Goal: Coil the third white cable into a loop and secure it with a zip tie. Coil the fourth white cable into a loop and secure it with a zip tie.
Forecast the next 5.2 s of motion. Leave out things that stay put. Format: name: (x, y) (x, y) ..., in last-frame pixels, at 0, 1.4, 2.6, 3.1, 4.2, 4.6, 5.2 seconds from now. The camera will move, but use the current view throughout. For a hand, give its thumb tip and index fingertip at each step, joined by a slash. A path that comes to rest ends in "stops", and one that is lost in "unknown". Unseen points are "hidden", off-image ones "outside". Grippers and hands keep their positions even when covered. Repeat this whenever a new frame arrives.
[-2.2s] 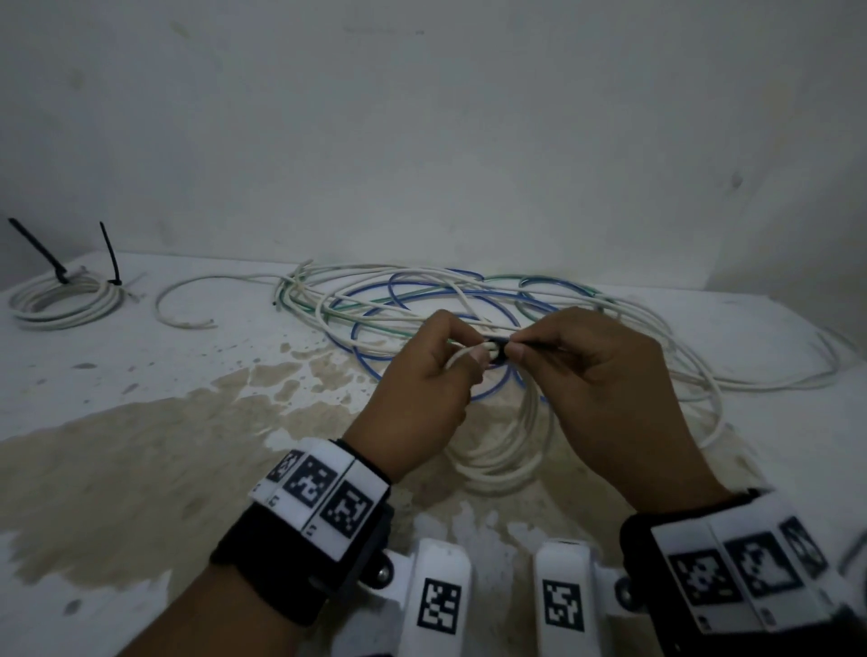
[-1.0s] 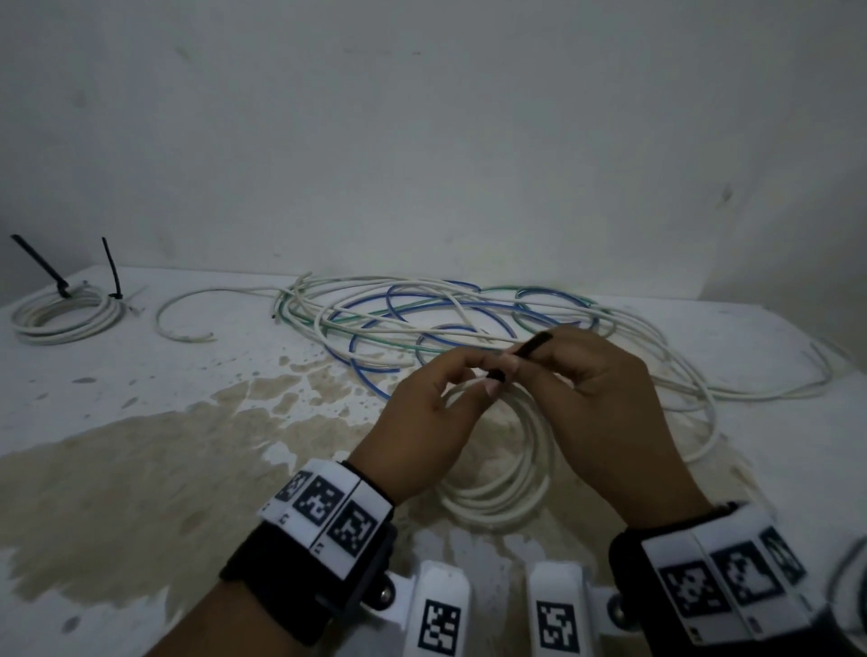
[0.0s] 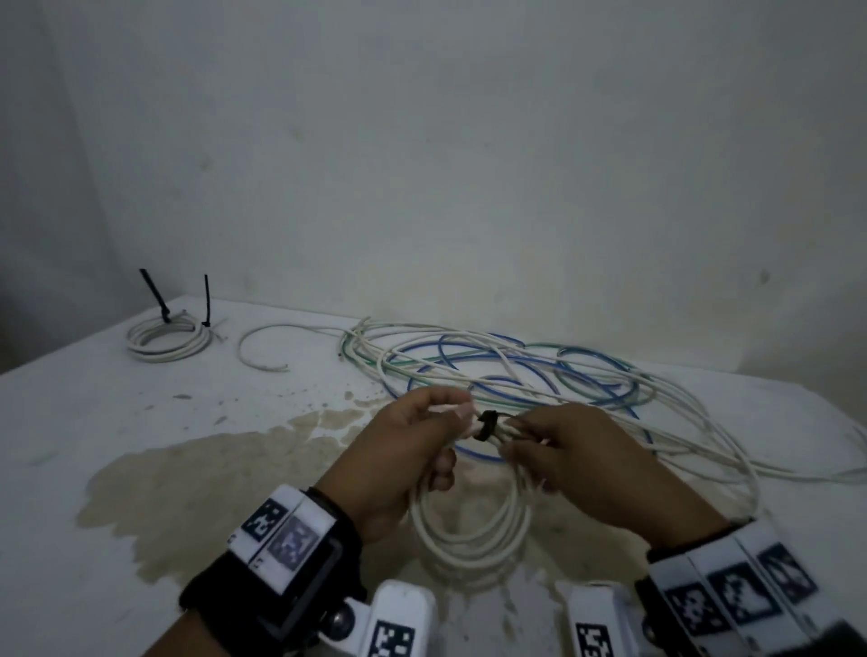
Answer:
white cable coil: (470, 499) (175, 383) (175, 371) (160, 327) (163, 330) (177, 327) (177, 327)
black zip tie: (489, 425) (214, 338) (79, 326) (95, 287) (106, 299) (112, 304) (112, 304)
left hand: (468, 408)/(473, 402) (144, 374)/(145, 366) (105, 334)/(134, 348) (112, 312)/(117, 309) (124, 331)/(142, 318) (61, 303)/(63, 298) (385, 374)/(391, 369)
right hand: (498, 442)/(517, 464) (207, 362)/(185, 355) (185, 366)/(178, 383) (176, 319)/(169, 329) (191, 325)/(191, 334) (257, 330)/(253, 340) (508, 400)/(520, 432)

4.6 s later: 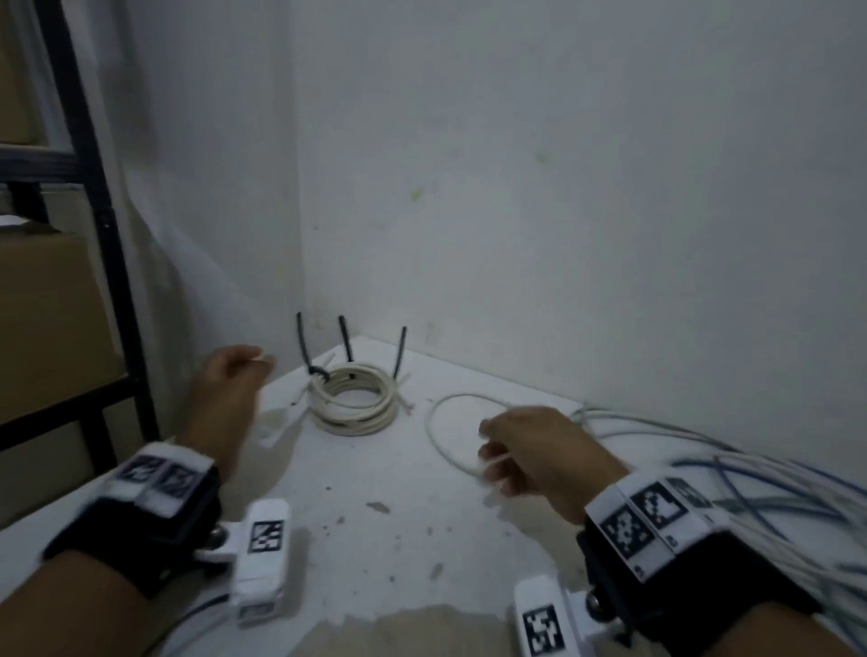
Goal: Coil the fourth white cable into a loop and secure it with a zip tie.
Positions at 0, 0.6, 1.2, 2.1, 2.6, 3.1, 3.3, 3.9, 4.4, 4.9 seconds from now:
left hand: (263, 357)/(267, 352) (817, 624)/(842, 622) outside/(845, 639) outside/(822, 554) outside unknown
right hand: (487, 427)/(481, 442) outside outside unknown

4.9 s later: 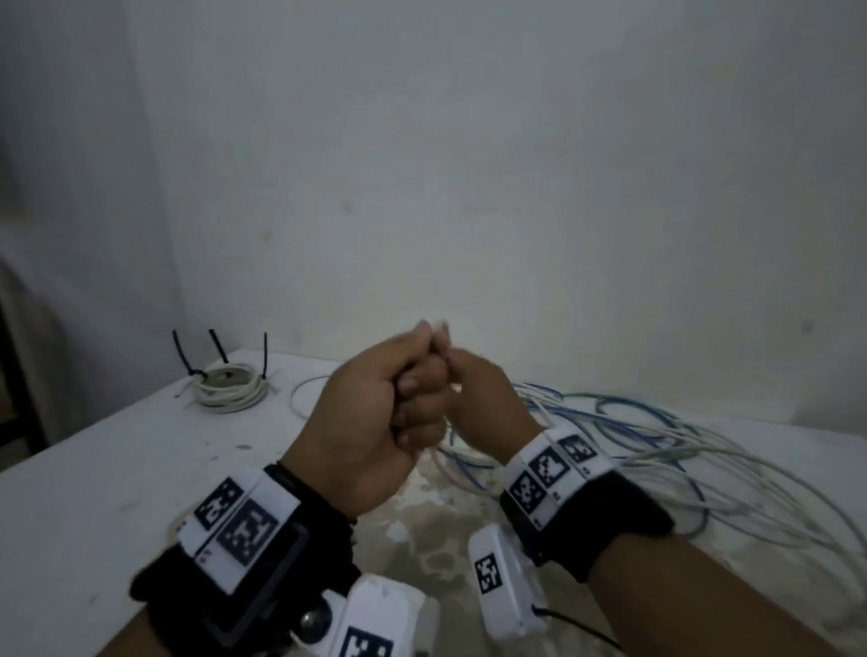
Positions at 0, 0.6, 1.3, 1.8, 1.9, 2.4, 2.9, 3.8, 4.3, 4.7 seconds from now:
white cable: (442, 336) (383, 430) (427, 402) (408, 373) (385, 359) (315, 360) (357, 439) (448, 465) (468, 416) (508, 386)
left hand: (425, 321)/(441, 343) (342, 340)/(366, 345) (422, 384)/(438, 401) (368, 345)/(378, 360) (339, 334)/(346, 349) (254, 318)/(278, 333) (342, 346)/(373, 364) (428, 369)/(450, 437) (449, 361)/(465, 383) (465, 347)/(458, 331)
right hand: (425, 375)/(421, 387) (435, 450)/(441, 452) (450, 359)/(446, 366) (516, 383)/(512, 400) (521, 400)/(520, 412) (477, 458)/(433, 413) (459, 520)/(451, 522) (448, 408)/(420, 396) (487, 355)/(462, 359) (507, 335)/(496, 347)

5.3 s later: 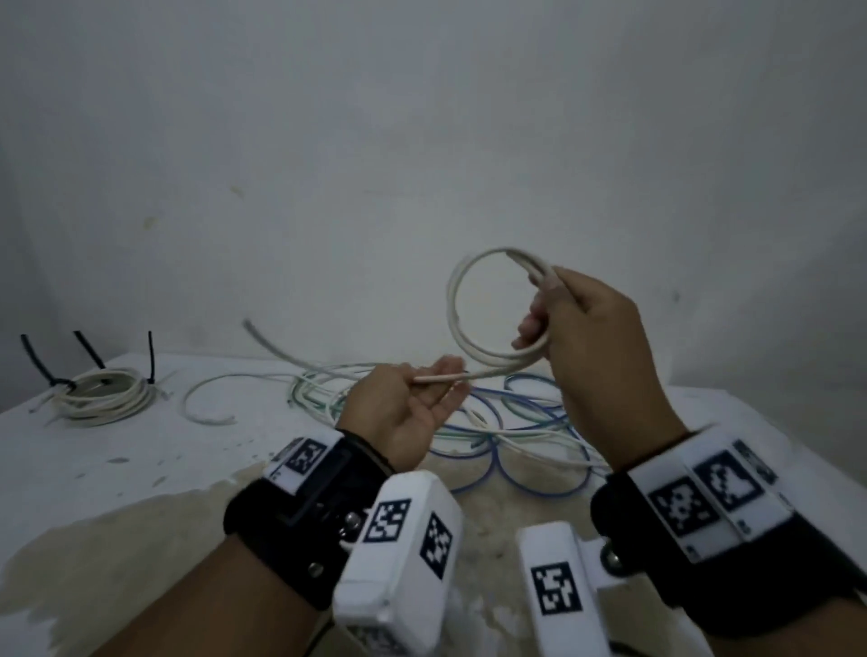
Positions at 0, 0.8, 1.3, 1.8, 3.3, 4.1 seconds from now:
white cable: (496, 312) (477, 452) (470, 496) (472, 511) (484, 515) (625, 565)
left hand: (423, 370)/(434, 353) (408, 417)/(418, 396) (432, 451)/(456, 442) (453, 461)/(467, 461) (462, 433)/(484, 464) (598, 479)/(625, 502)
right hand: (549, 275)/(529, 312) (510, 423)/(487, 418) (480, 453)/(465, 462) (475, 465)/(473, 471) (496, 461)/(463, 459) (627, 488)/(606, 500)

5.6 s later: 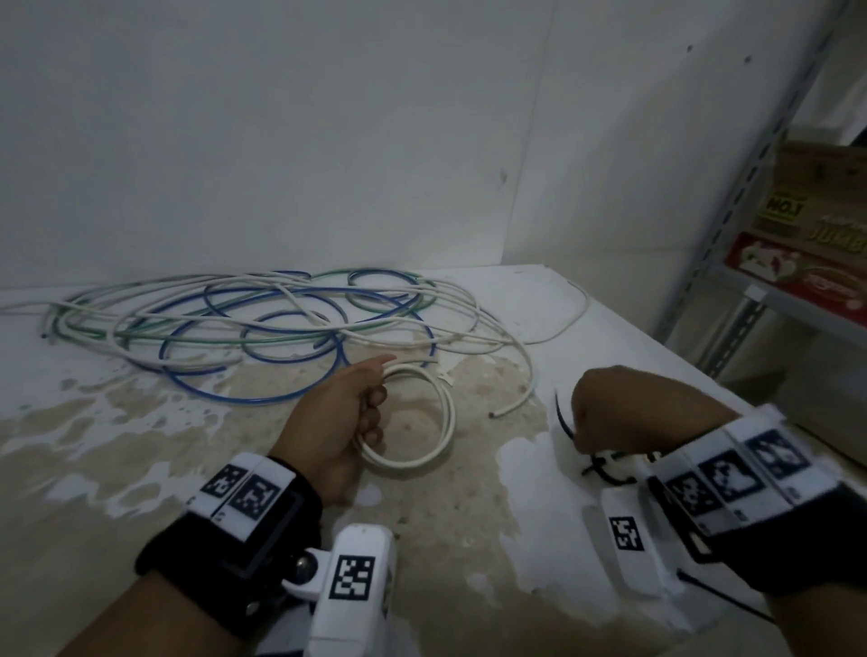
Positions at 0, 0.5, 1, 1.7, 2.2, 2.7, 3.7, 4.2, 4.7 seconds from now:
white cable: (405, 416) (337, 369) (287, 352) (315, 375) (317, 390) (320, 402) (329, 407) stops
black zip tie: (566, 423) (391, 269) (323, 347) (281, 324) (273, 326) (293, 334) (333, 333) (335, 336) (339, 347)
left hand: (376, 366)/(399, 355) (288, 336)/(313, 325) (239, 327)/(255, 309) (296, 325)/(320, 325) (285, 336)/(289, 313) (293, 337)/(306, 322) (319, 343)/(344, 340) (320, 344)/(341, 336) (320, 342)/(340, 326)
right hand: (576, 437)/(595, 437) (430, 265)/(417, 287) (353, 369)/(360, 391) (320, 351)/(303, 363) (305, 340)/(290, 337) (322, 333)/(317, 310) (348, 314)/(332, 302) (348, 322)/(329, 310) (337, 318)/(329, 326)

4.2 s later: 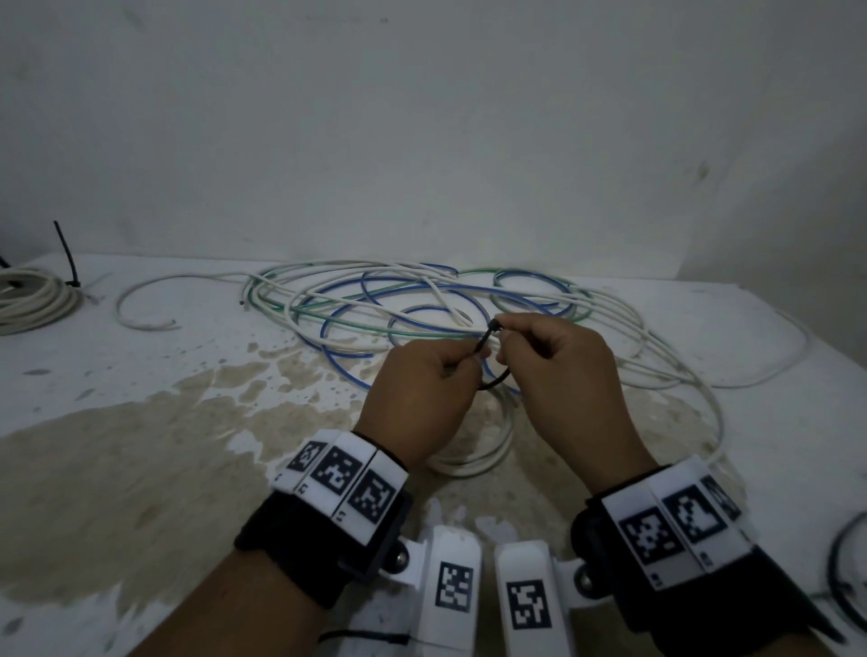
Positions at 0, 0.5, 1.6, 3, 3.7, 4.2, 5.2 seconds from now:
white cable: (473, 425) (474, 426) (490, 421) (493, 418) (496, 429) (498, 419) (496, 416)
black zip tie: (489, 345) (492, 358) (508, 339) (503, 339) (530, 318) (505, 336) (507, 330)
left hand: (472, 351)/(493, 345) (472, 350)/(494, 335) (492, 351)/(501, 387) (476, 330)/(488, 344) (503, 359)/(509, 359) (470, 349)/(484, 366) (475, 352)/(484, 366)
right hand: (506, 332)/(488, 317) (496, 326)/(487, 334) (493, 338)/(501, 360) (485, 325)/(491, 338) (529, 291)/(529, 312) (493, 336)/(482, 340) (500, 333)/(498, 338)

